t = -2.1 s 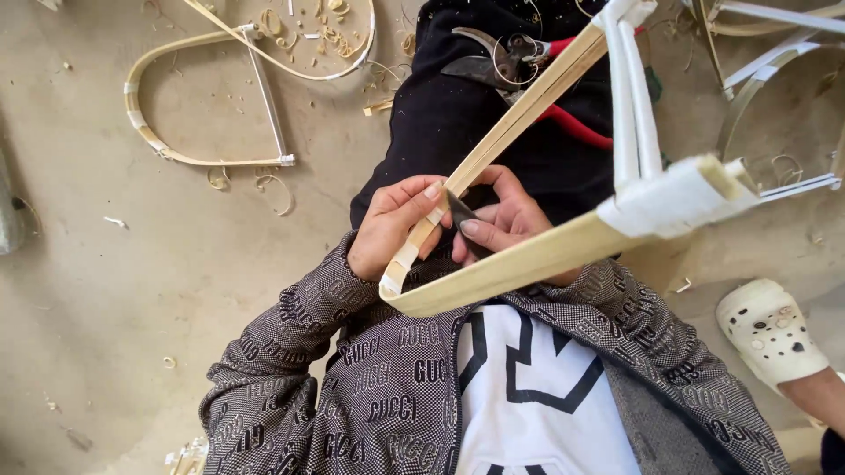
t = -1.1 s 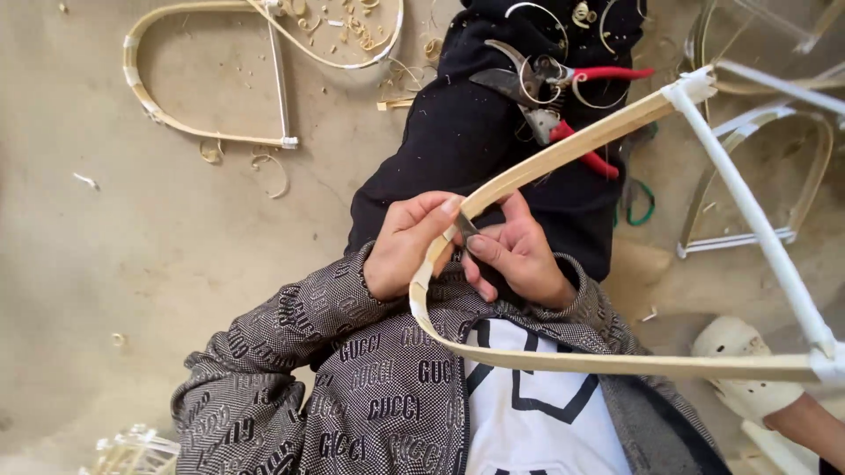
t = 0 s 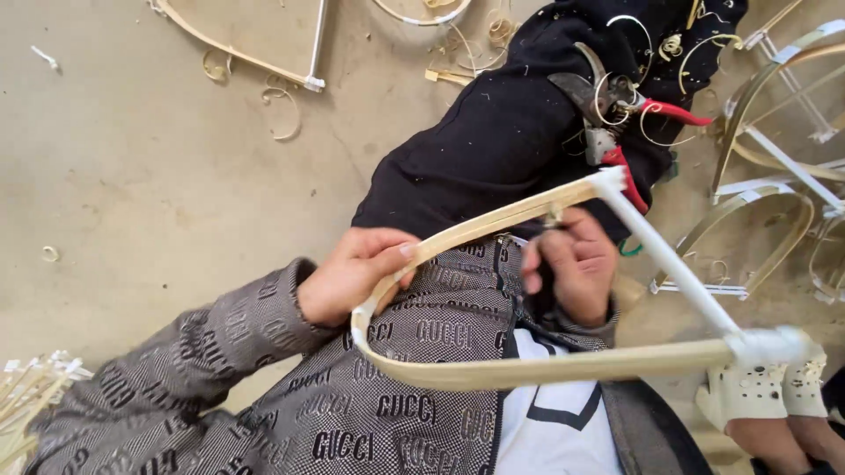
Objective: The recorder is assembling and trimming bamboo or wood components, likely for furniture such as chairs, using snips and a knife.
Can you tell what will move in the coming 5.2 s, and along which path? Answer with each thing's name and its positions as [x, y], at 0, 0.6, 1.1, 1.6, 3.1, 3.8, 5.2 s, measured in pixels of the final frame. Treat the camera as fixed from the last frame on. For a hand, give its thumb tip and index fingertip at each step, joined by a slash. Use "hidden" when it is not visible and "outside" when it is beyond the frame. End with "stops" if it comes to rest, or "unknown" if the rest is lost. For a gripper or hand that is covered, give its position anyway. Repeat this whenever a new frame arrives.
D-shaped bamboo frame with white crossbar: [568, 290] [585, 319] [606, 335] [564, 321] [526, 356] [473, 287] outside
dark-bladed knife with wooden handle: [554, 270] [534, 273] [503, 283] [563, 275] [533, 292] [538, 266] [583, 193]
left hand: [410, 249]/[427, 258] [451, 226]/[469, 227] [479, 236]/[507, 234] [414, 255]/[435, 255] [402, 271]/[428, 266] [380, 231]/[399, 241] [533, 77]/[520, 25]
right hand: [538, 238]/[533, 219] [539, 246]/[543, 204] [503, 262]/[511, 214] [562, 230]/[572, 190] [530, 252]/[522, 219] [509, 257]/[529, 214] [617, 77]/[562, 49]

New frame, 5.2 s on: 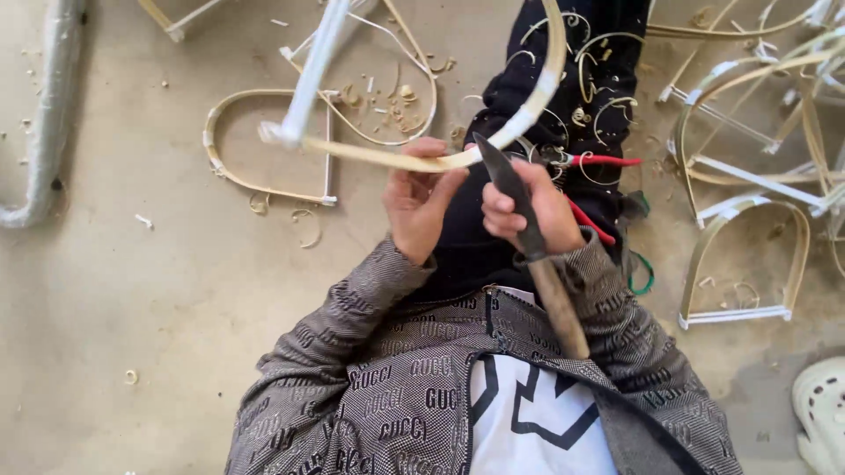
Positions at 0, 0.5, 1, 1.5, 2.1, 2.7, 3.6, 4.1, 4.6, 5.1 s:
D-shaped bamboo frame with white crossbar: [409, 73] [514, 236] [533, 220] [520, 251] [487, 268] [494, 280] [503, 291] [496, 297] [471, 300] [438, 263]
dark-bladed knife with wooden handle: [531, 244] [611, 249] [530, 306] [538, 311] [558, 297] [569, 300] [507, 297] [507, 300] [532, 268] [524, 268]
left hand: [459, 174]/[438, 147] [425, 234]/[449, 230] [442, 203]/[468, 190] [437, 211]/[458, 205] [422, 222]/[445, 214] [420, 234]/[439, 232] [417, 233]/[435, 233] [416, 236]/[434, 238] [403, 240]/[423, 242] [392, 237]/[409, 239]
right hand: [519, 159]/[477, 153] [591, 176]/[563, 152] [486, 248]/[475, 208] [494, 232]/[475, 211] [515, 216]/[501, 193] [521, 214]/[508, 197] [480, 253]/[465, 231] [480, 253]/[473, 222] [520, 224]/[502, 218] [520, 223]/[514, 208]

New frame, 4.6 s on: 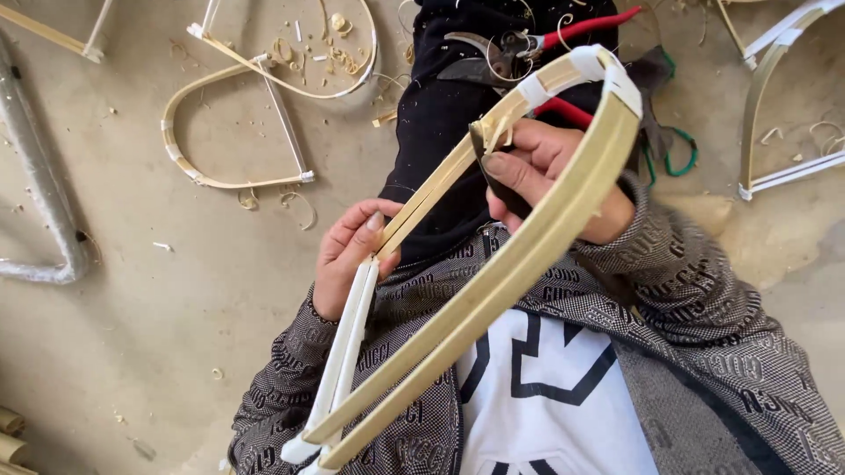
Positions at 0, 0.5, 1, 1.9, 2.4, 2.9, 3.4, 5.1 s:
D-shaped bamboo frame with white crossbar: [469, 257] [430, 222] [479, 201] [571, 220] [558, 235] [452, 237] [370, 178] hidden
dark-bladed knife with wooden handle: [522, 208] [519, 205] [501, 280] [477, 283] [478, 282] [520, 210] hidden [510, 234]
left hand: [374, 218]/[400, 210] [370, 212]/[392, 205] [386, 203]/[414, 192] [398, 194]/[420, 186] [390, 203]/[413, 196] [372, 221]/[395, 208] [298, 198]/[311, 179] unknown
right hand: [491, 161]/[473, 159] [499, 155]/[491, 136] [449, 235]/[431, 202] [433, 254]/[423, 218] [437, 243]/[424, 205] [479, 162]/[477, 136] [468, 171]/[453, 133] [486, 78]/[457, 62]

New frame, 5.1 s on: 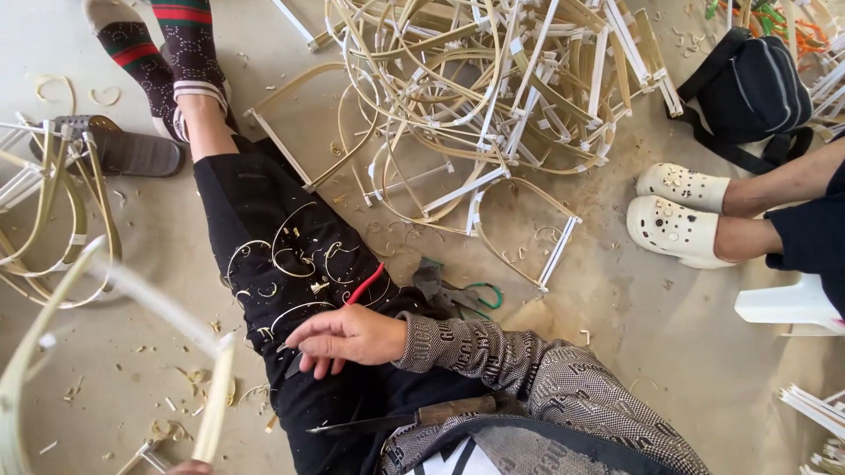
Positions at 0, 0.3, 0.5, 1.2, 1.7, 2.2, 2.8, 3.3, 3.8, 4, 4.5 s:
D-shaped bamboo frame with white crossbar: hidden [206, 351] [227, 350] [249, 336] [248, 329] [242, 339] [190, 387] stops
D-shaped bamboo frame with white crossbar: hidden hidden hidden hidden outside [453, 33] [323, 332] [292, 364] [285, 425] [287, 427] [332, 363]
right hand: [310, 347]/[291, 347] [338, 312]/[320, 299] [465, 129]/[449, 124] outside outside outside [413, 194]/[399, 235] [390, 240]/[381, 264] [385, 387]/[361, 375] [392, 392]/[369, 377] [459, 472]/[414, 379]

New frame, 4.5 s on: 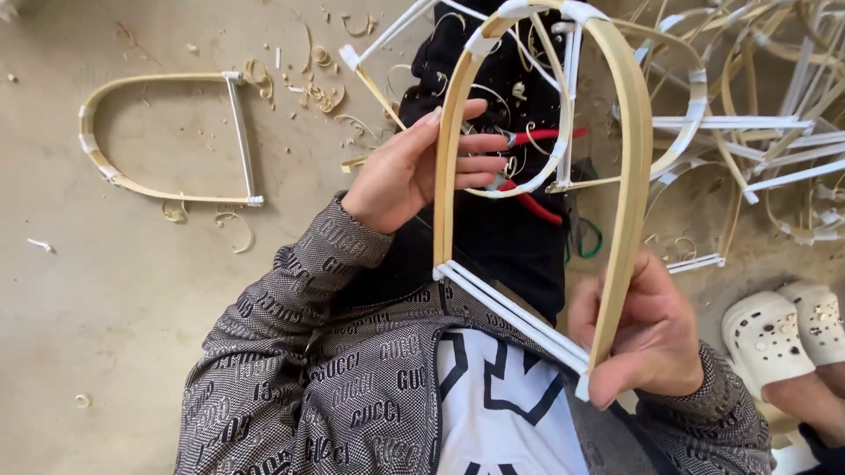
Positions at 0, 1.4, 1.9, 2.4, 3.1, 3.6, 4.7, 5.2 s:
D-shaped bamboo frame with white crossbar: [462, 86] [462, 86] [462, 86] [455, 84] [362, 179] [411, 137] [429, 104] [402, 131]
D-shaped bamboo frame with white crossbar: [541, 191] [501, 188] [822, 128] hidden hidden hidden hidden hidden
D-shaped bamboo frame with white crossbar: [631, 103] [631, 103] [631, 103] [631, 103] [757, 133] [689, 142] stops
left hand: [430, 111]/[479, 100] [453, 194]/[472, 110] [450, 171]/[466, 119] [384, 116]/[355, 72] [417, 144]/[434, 92] [381, 95]/[386, 56] [395, 203]/[343, 124] [212, 136]/[205, 86]
right hand: [608, 389]/[605, 278] [550, 240]/[531, 207] [787, 178]/[783, 147] [542, 163]/[550, 126] [708, 190]/[725, 165] [508, 237]/[497, 201] [460, 135]/[471, 104] [606, 177]/[599, 237]

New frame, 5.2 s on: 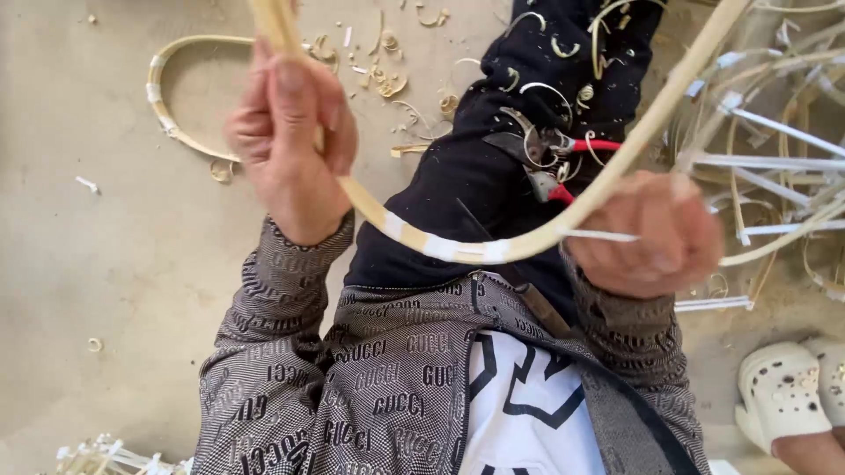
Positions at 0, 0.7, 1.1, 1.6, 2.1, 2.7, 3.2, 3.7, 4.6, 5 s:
D-shaped bamboo frame with white crossbar: [488, 112] [333, 63] [402, 107] [376, 204] [406, 281] [447, 301] [459, 296] [445, 201] [477, 318] [475, 331]
red-handled pruning shears: [552, 161] [552, 161] [552, 161] [552, 161] [554, 154] [553, 228] [557, 233] [606, 172] [614, 207] [590, 230]
left hand: [288, 84]/[289, 28] [169, 69]/[163, 15] [240, 58]/[289, 54] [397, 89]/[413, 51] [460, 190]/[482, 170] [491, 210]/[516, 189] [499, 216]/[522, 203] [389, 100]/[411, 58] [513, 220]/[536, 196] [514, 220]/[537, 209]
right hand: [688, 196]/[665, 257] [780, 134]/[713, 133] [462, 242]/[442, 204] [408, 349]/[396, 312] [544, 201]/[577, 124] [550, 251]/[563, 195] [542, 239]/[557, 194] [566, 198]/[571, 177] [561, 233]/[587, 181] [623, 236]/[643, 203]

